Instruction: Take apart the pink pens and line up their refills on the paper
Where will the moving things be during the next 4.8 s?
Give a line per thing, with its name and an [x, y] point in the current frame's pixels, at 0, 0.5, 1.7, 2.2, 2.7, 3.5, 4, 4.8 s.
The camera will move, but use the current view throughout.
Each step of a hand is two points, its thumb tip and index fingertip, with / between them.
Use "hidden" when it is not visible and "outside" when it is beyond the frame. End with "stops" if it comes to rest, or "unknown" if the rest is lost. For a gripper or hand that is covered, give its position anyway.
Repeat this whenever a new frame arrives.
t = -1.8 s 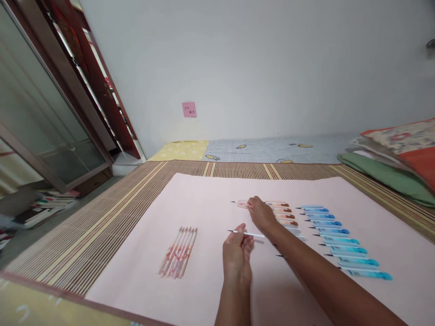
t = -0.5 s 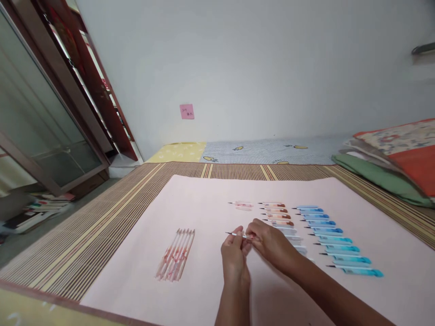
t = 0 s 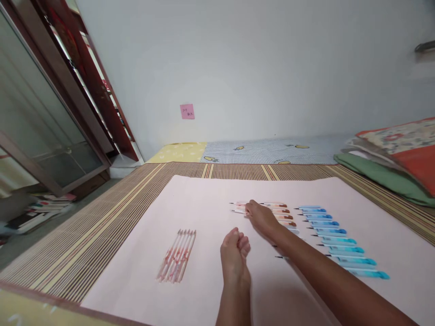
pink patterned pen barrel: hidden hidden hidden hidden [245, 249] [243, 215] stops

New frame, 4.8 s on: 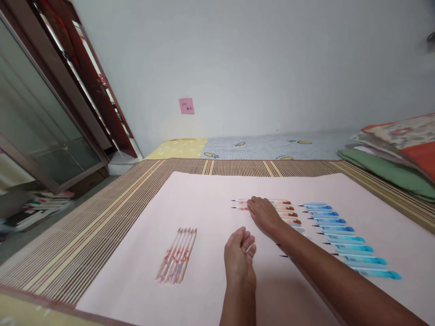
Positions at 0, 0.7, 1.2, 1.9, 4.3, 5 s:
pink patterned pen barrel: [245, 209] [245, 208] [248, 209] [245, 208] [255, 218] [255, 218]
pink patterned pen: [189, 255] [189, 255] [189, 255] [189, 255] [251, 287] hidden
right hand: [251, 207]/[249, 209] [251, 207]/[250, 209] [266, 205]/[263, 208] [251, 206]/[250, 210] [269, 292]/[265, 303] unknown

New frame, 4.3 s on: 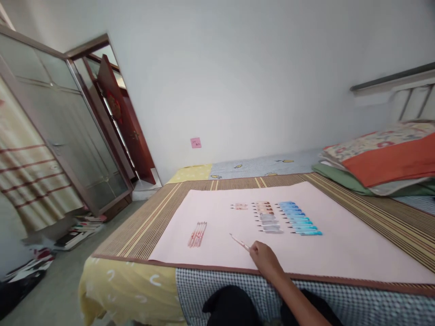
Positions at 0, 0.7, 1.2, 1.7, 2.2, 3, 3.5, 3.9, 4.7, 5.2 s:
pink patterned pen: [241, 244] [266, 283] [270, 278] [266, 285] [273, 288] [278, 282] [280, 281] [281, 281] [287, 283] [253, 325]
white pen refill: hidden hidden hidden hidden hidden hidden hidden hidden [255, 261] [260, 271]
right hand: [252, 247]/[251, 253] [289, 295]/[297, 309] [279, 285]/[270, 280] [262, 280]/[260, 292] [269, 281]/[267, 292] [276, 277]/[271, 287] [275, 278]/[271, 287] [275, 277]/[272, 289] [279, 286]/[271, 294] [249, 313]/outside

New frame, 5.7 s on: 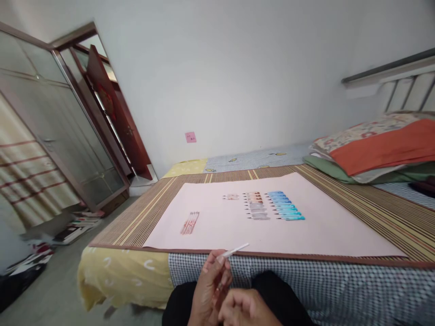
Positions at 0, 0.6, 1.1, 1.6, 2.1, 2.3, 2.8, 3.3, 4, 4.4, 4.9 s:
white pen refill: [237, 249] [254, 262] [250, 256] [259, 222] [239, 198] [233, 204] [238, 195] [236, 197] [237, 197] [232, 199] [234, 203]
clear pen grip section: [225, 255] [234, 264] [231, 255] [237, 214] [234, 209] [233, 207] [233, 201] stops
left hand: [223, 256]/[223, 257] [237, 263]/[237, 262] [233, 256]/[232, 252] [235, 210]/[233, 215] [232, 209]/[231, 209] [231, 209]/[230, 209] [228, 210]/[229, 209] stops
right hand: [221, 304]/[224, 324] [263, 261]/[264, 263] [258, 260]/[255, 262] [268, 226]/[267, 233] [237, 200]/[238, 204] [236, 206]/[234, 209] [239, 200]/[238, 201] [239, 202]/[238, 202] [239, 202]/[238, 201] [236, 199]/[234, 201] [237, 203]/[237, 205]

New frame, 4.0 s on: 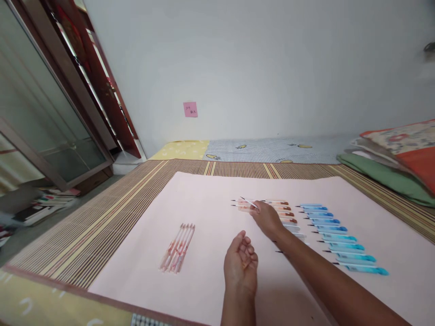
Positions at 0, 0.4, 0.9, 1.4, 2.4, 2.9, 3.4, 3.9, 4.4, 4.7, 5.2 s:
pink patterned pen: hidden hidden hidden hidden hidden hidden hidden [242, 258] [246, 219] [247, 216] [247, 214]
white pen refill: [250, 203] [245, 208] [245, 213] [247, 212] [245, 212] stops
right hand: [254, 212]/[252, 211] [251, 210]/[248, 211] [252, 214]/[250, 217] [261, 213]/[260, 217] [258, 211]/[257, 211] [256, 211]/[257, 210] [257, 212]/[257, 213] [245, 262]/[241, 269] [251, 215]/[249, 219] [251, 214]/[249, 216] [253, 212]/[251, 215]

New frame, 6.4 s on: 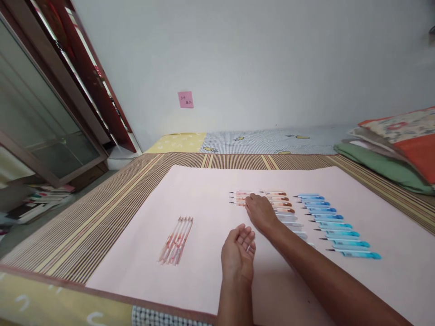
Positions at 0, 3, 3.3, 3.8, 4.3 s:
left hand: [240, 227]/[243, 226] [180, 287]/[179, 296] [174, 249]/[172, 247] [175, 251]/[175, 252] unknown
right hand: [248, 204]/[247, 205] outside outside unknown

